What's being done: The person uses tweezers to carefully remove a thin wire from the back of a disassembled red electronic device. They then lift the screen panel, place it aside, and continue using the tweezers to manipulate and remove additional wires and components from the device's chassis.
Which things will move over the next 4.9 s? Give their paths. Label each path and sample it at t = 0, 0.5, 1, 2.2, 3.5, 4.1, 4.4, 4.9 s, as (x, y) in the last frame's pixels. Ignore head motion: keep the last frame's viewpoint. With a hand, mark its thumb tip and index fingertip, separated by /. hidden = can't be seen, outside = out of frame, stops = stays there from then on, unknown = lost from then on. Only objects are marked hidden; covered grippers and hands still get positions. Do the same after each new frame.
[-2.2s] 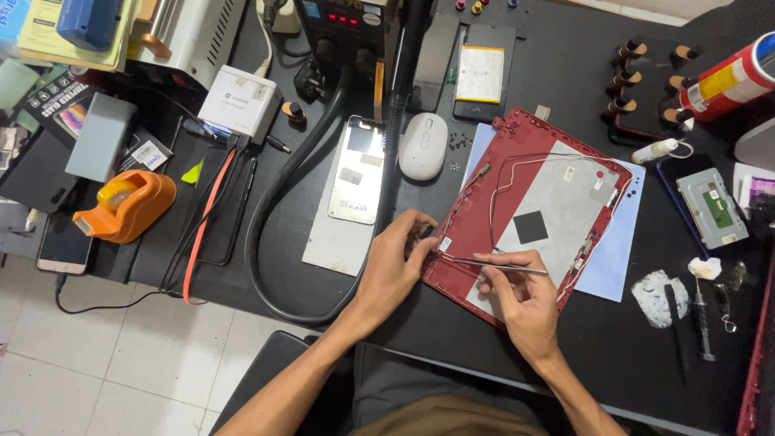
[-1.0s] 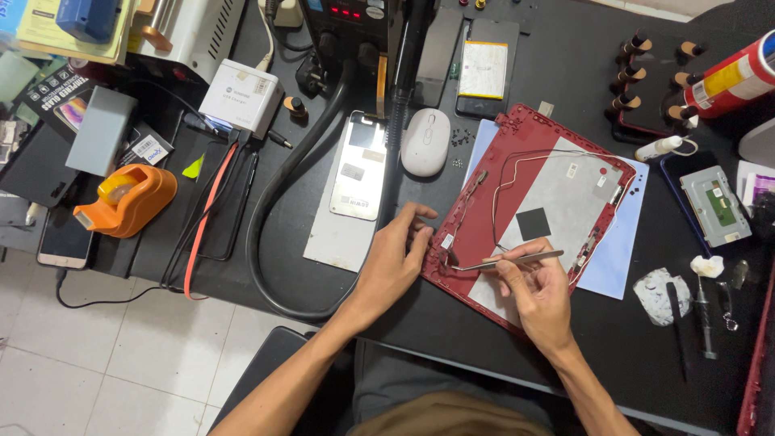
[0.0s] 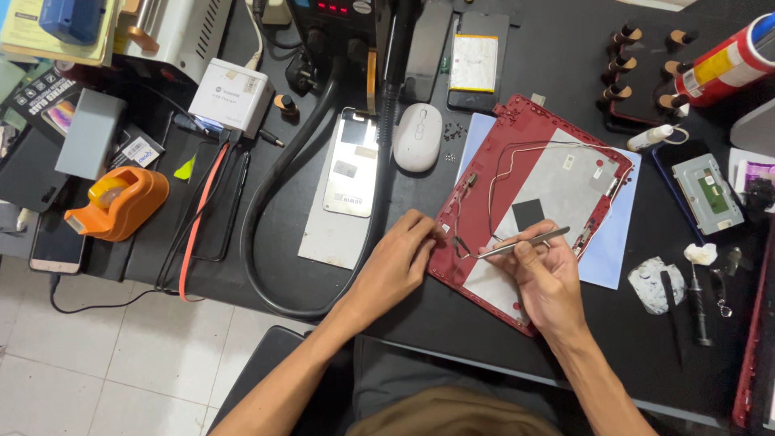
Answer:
metal tweezers: (524, 242) (533, 238) (530, 304) (537, 301) (566, 331) (561, 340) (563, 339) (571, 336)
red laptop lid: (527, 206) (539, 212) (541, 216) (541, 217) (540, 221) stops
thin cable with black connector: (477, 291) (487, 294) (483, 299) (481, 296) (491, 307) (495, 315) stops
left hand: (430, 242)/(437, 236) (458, 281)/(452, 267) (454, 274)/(447, 263) (459, 288)/(462, 271) (486, 313)/(492, 303) (490, 313)/(496, 302) (491, 319)/(499, 306) (491, 326)/(500, 309)
right hand: (520, 243)/(521, 239) (527, 240)/(530, 234) (522, 309)/(527, 299) (529, 305)/(534, 301) (559, 336)/(565, 328) (550, 340)/(551, 333) (556, 339)/(556, 332) (564, 338)/(568, 333)

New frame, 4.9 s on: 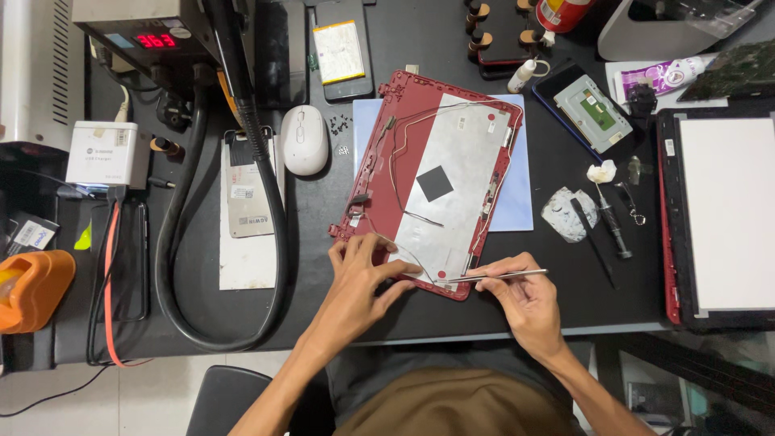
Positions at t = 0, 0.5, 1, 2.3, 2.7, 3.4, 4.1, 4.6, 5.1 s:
metal tweezers: (494, 276) (507, 283) (505, 284) (523, 267) (510, 267) (530, 255) (527, 254) (532, 253) (526, 255)
thin cable with black connector: (426, 276) (435, 285) (436, 285) (438, 253) (433, 260) (443, 243) (441, 264) stops
left hand: (412, 291)/(416, 273) (422, 287)/(427, 271) (421, 287)/(426, 271) (418, 291)/(429, 272) (418, 292)/(429, 272) (461, 279)/(454, 255) (470, 309)/(473, 290) (463, 284)/(465, 277) (464, 284)/(462, 253)
right hand: (488, 280)/(491, 274) (497, 291)/(498, 279) (495, 291)/(495, 281) (518, 272)/(521, 266) (504, 271)/(508, 267) (522, 262)/(527, 254) (526, 261)/(525, 251) (531, 260)/(532, 249) (528, 259)/(527, 255)

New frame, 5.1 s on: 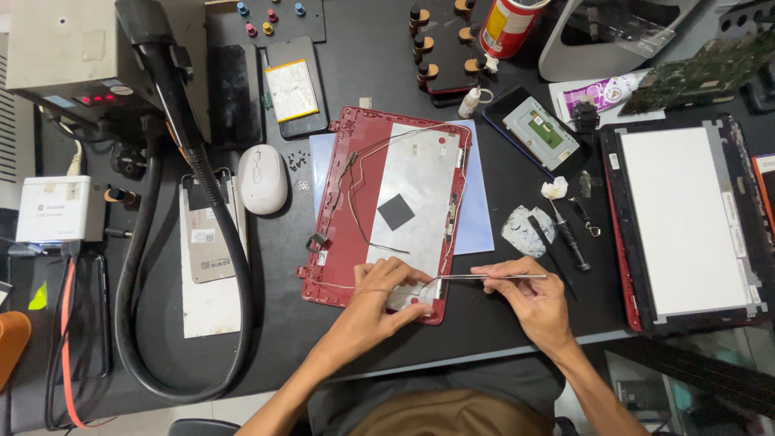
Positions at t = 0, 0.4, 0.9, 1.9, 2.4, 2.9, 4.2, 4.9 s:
metal tweezers: (492, 276) (498, 270) (523, 253) (509, 267) (530, 257) (478, 237) (504, 239) (510, 233)
thin cable with black connector: (409, 288) (405, 260) (414, 249) (416, 244) (422, 230) (399, 222) (414, 228) (419, 229)
left hand: (431, 313)/(427, 282) (426, 307)/(426, 275) (425, 308)/(425, 279) (425, 307)/(425, 279) (426, 301)/(426, 275) (436, 235)/(424, 224) (433, 229)/(429, 222) (431, 226)/(431, 222)
right hand: (494, 280)/(493, 276) (496, 272)/(497, 268) (520, 259)/(526, 252) (493, 268)/(500, 264) (519, 258)/(526, 254) (470, 242)/(477, 238) (498, 240)/(501, 235) (504, 238)/(511, 229)

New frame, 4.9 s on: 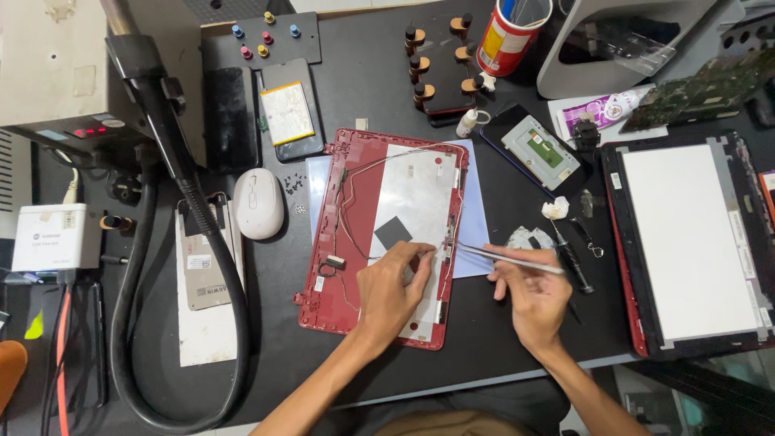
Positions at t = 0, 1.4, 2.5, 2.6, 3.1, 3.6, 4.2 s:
metal tweezers: (511, 259) (517, 255) (516, 260) (506, 266) (494, 272) (499, 270) (509, 278)
thin cable with black connector: (418, 257) (404, 348) (391, 335) (391, 335) (389, 335) (385, 341) (385, 371)
left hand: (430, 254)/(430, 250) (440, 282)/(437, 281) (435, 288)/(430, 284) (436, 287)/(430, 284) (439, 287)/(436, 283) (437, 294)/(425, 292) (380, 337)/(367, 333)
right hand: (504, 265)/(512, 256) (508, 258)/(509, 250) (512, 260)/(513, 254) (499, 271)/(500, 265) (487, 278)/(488, 271) (498, 272)/(496, 267) (518, 253)/(501, 272)

